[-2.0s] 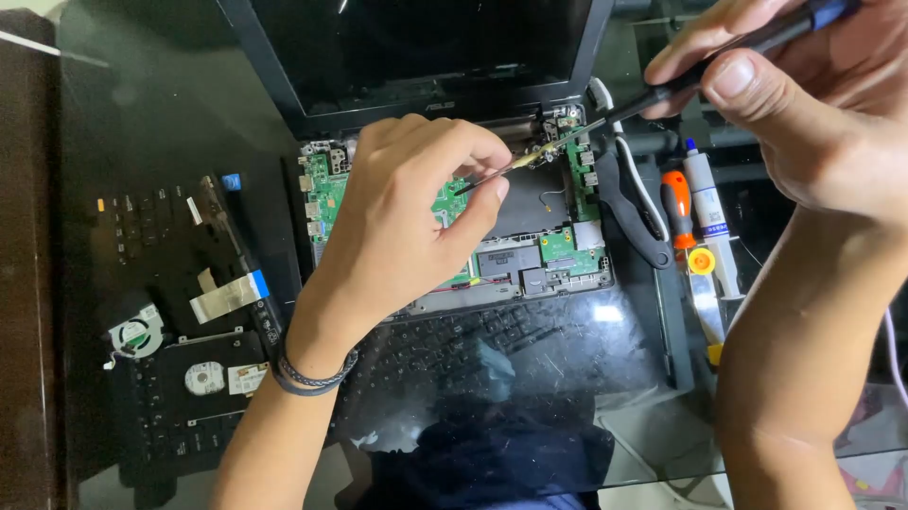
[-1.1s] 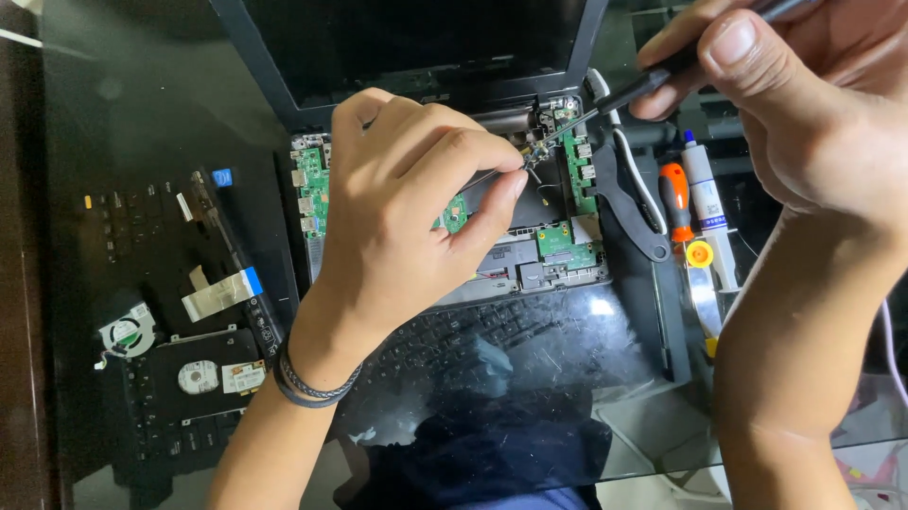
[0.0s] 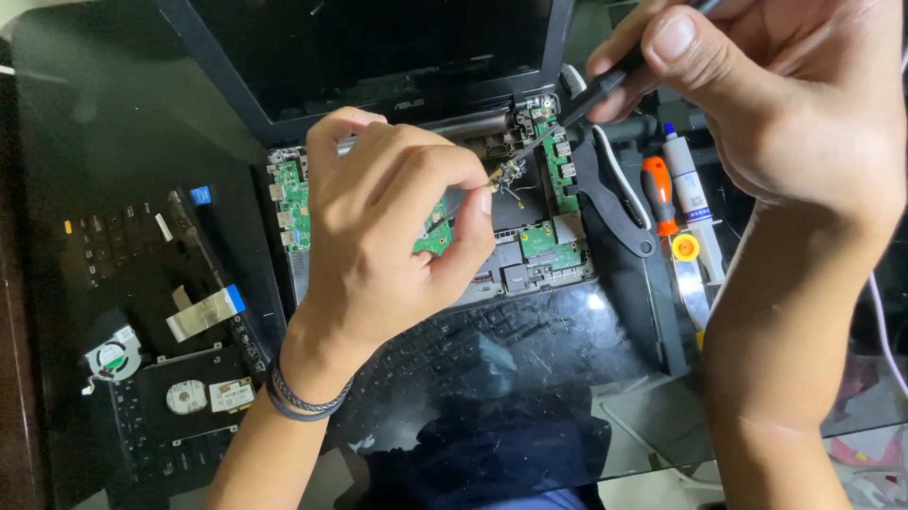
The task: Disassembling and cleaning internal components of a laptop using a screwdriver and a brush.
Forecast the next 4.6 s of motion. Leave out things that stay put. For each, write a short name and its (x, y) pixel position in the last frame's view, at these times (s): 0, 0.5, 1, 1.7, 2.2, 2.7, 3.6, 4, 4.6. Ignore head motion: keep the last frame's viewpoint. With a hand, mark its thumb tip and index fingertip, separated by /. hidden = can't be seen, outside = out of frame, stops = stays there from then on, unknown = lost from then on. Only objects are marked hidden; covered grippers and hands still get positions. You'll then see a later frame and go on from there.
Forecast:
black precision screwdriver with blue cap: (603, 85) (673, 35) (674, 36) (675, 35) (688, 33) (716, 81) (683, 175) (665, 186) (647, 186)
left hand: (468, 177)/(472, 191) (448, 152)/(437, 157) (453, 156)/(446, 158) (458, 157)/(447, 159) (475, 165)/(463, 172) (506, 201)/(499, 180) (496, 263)/(490, 253) (496, 263)/(489, 254) (500, 266)/(505, 242)
right hand: (657, 28)/(640, 47) outside/(703, 28) outside/(747, 22) outside/(738, 22) outside/(744, 17) outside/(778, 41) (695, 175)/(682, 158) (693, 185)/(669, 177) (652, 191)/(636, 173)

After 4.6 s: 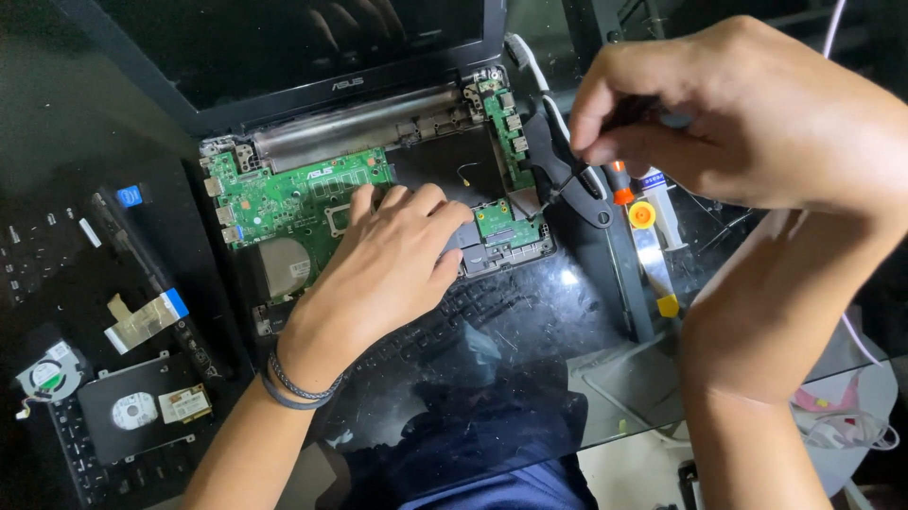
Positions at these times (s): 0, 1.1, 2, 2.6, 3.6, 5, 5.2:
black precision screwdriver with blue cap: (593, 153) (601, 142) (612, 152) (591, 155) (602, 140) (605, 146) (603, 148)
left hand: (457, 248)/(463, 223) (445, 245)/(459, 230) (438, 245)/(461, 227) (433, 245)/(462, 224) (437, 245)/(464, 225) (437, 248)/(462, 228) (443, 249)/(463, 227)
right hand: (598, 158)/(581, 140) (596, 136)/(616, 122) (619, 151)/(636, 132) (583, 151)/(595, 142) (606, 140)/(613, 120) (607, 139)/(618, 129) (607, 141)/(622, 119)

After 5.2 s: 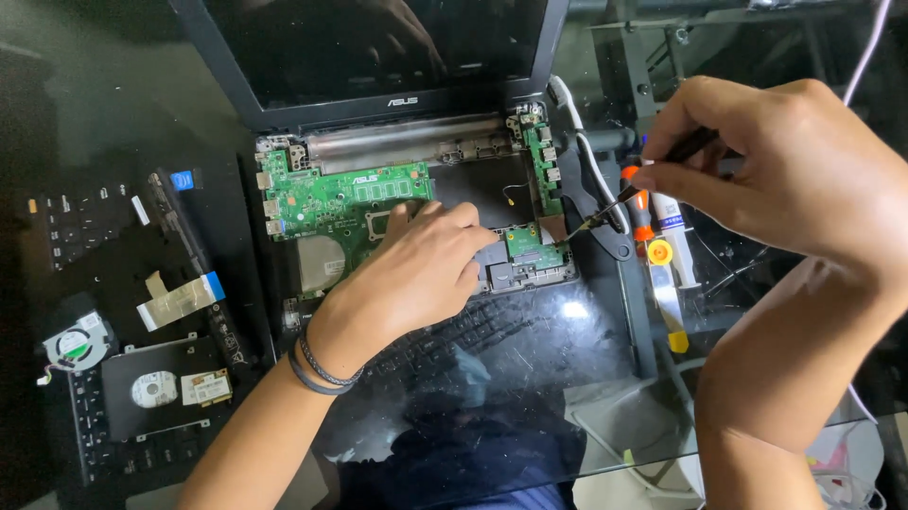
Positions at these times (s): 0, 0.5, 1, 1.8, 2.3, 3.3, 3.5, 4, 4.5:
black precision screwdriver with blue cap: (638, 184) (654, 167) (623, 158) (620, 159) (611, 169) (660, 96) (653, 85) (648, 87) (642, 99)
left hand: (474, 262)/(492, 245) (488, 257)/(481, 239) (498, 243)/(488, 220) (509, 248)/(488, 199) (520, 221)/(523, 220) (434, 137)/(445, 140) (436, 137)/(443, 135) (446, 139)/(454, 142) (448, 137)/(452, 139)
right hand: (643, 178)/(658, 160) (675, 135)/(716, 122) (639, 149)/(659, 115) (634, 151)/(651, 118) (624, 163)/(636, 126) (737, 70)/(736, 51) (730, 57)/(732, 44) (717, 62)/(733, 47) (701, 96)/(736, 81)

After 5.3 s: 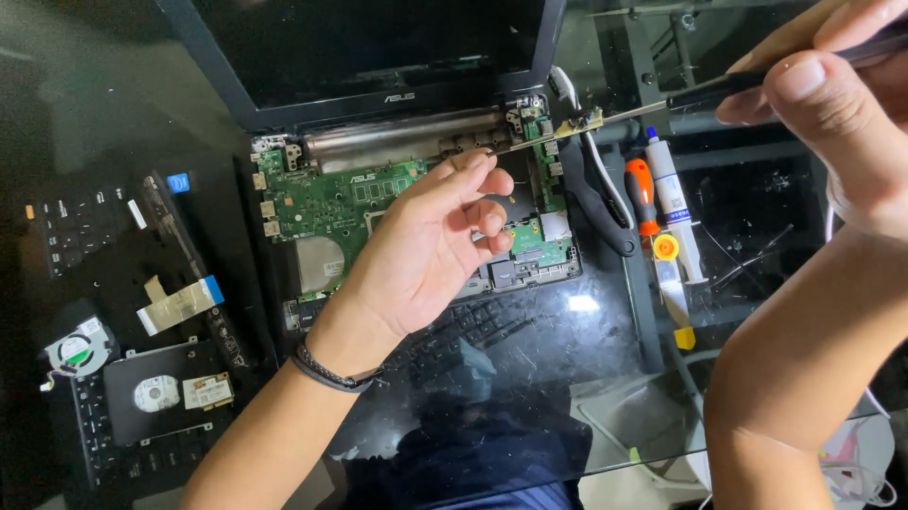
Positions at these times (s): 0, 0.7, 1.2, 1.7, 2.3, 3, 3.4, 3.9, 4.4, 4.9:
black precision screwdriver with blue cap: (695, 95) (645, 157) (633, 160) (626, 164) (615, 154) (618, 163) (623, 160) (629, 161) stops
left hand: (481, 166)/(494, 170) (481, 239)/(489, 226) stops
right hand: (786, 68)/(791, 65) (660, 142)/(676, 129) (653, 146)/(660, 133) (637, 170)/(638, 141) (613, 142)/(650, 114) (630, 144)/(621, 118) (638, 147)/(626, 123) (650, 158)/(639, 123) (645, 169)/(634, 132) (649, 158)/(632, 134)

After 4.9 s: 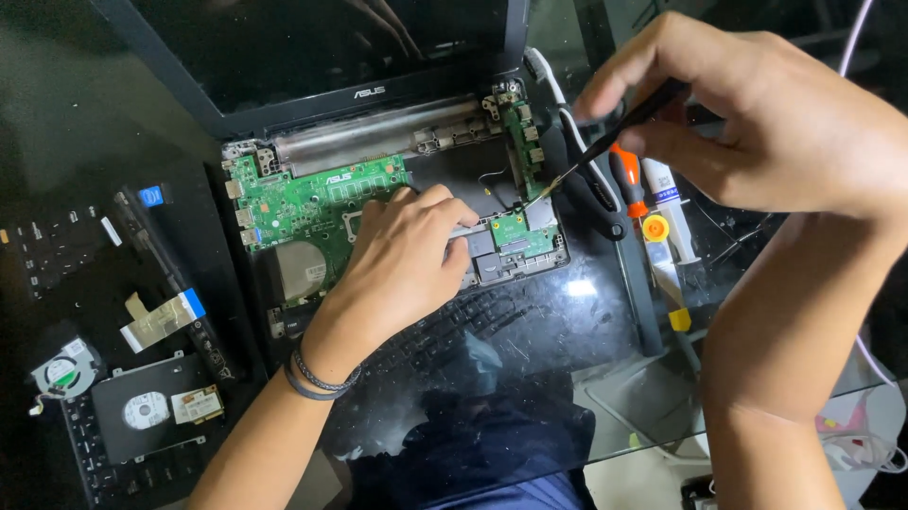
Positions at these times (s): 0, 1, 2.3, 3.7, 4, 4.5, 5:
black precision screwdriver with blue cap: (603, 143) (588, 161) (568, 152) (514, 305) (451, 305) hidden hidden
left hand: (459, 238)/(471, 221) (459, 239)/(470, 221) (457, 243)/(472, 223) (365, 211)/(394, 196) (281, 188)/(288, 197) (412, 218)/(418, 220) (436, 288)/(443, 288)
right hand: (622, 139)/(601, 115) (619, 145)/(608, 122) (562, 172)/(582, 140) (505, 297)/(508, 286) (467, 310)/(456, 276) (480, 273)/(490, 244) (485, 250)/(445, 215)

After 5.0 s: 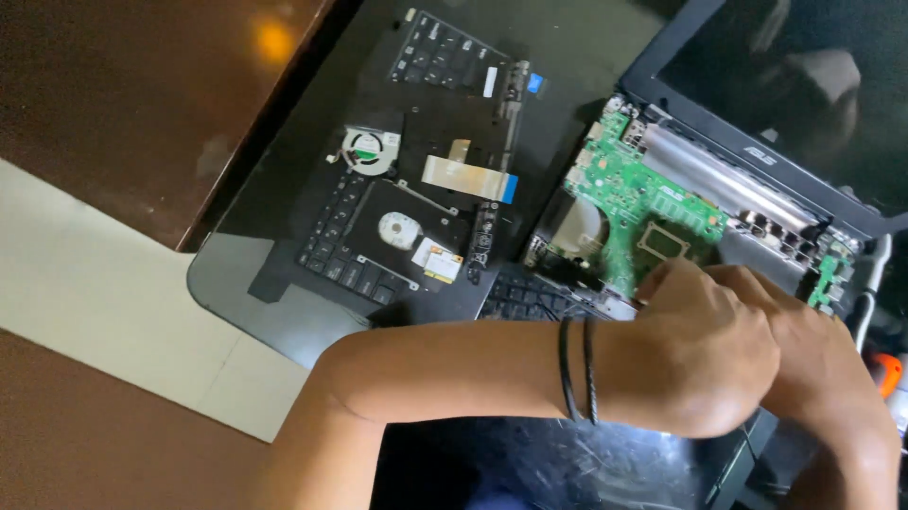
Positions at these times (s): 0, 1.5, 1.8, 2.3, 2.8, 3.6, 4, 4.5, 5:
small Wi-Fi card with white label: (437, 259) (477, 277) (557, 264) (719, 238) (739, 246) (747, 270) (747, 255) (749, 277) (763, 253)
white and grey toothbrush: (871, 290) (871, 290) (871, 290) (871, 290) (871, 290) (847, 310) (863, 319) (796, 238) (853, 289)
left hand: (721, 348)/(700, 347) (619, 182)/(594, 199) (634, 234)/(648, 193) (697, 253)/(706, 226) (723, 253)/(739, 235) (732, 275)/(741, 259) (728, 258)/(741, 249) (730, 282)/(764, 261) (749, 236)/(749, 235)
right hand: (716, 338)/(703, 284) (483, 290)/(493, 260) (626, 269)/(641, 226) (710, 252)/(744, 219) (884, 343)/(880, 334) (852, 339)/(853, 355) (898, 377)/outside (768, 278)/(753, 294) (884, 313)/(841, 307)

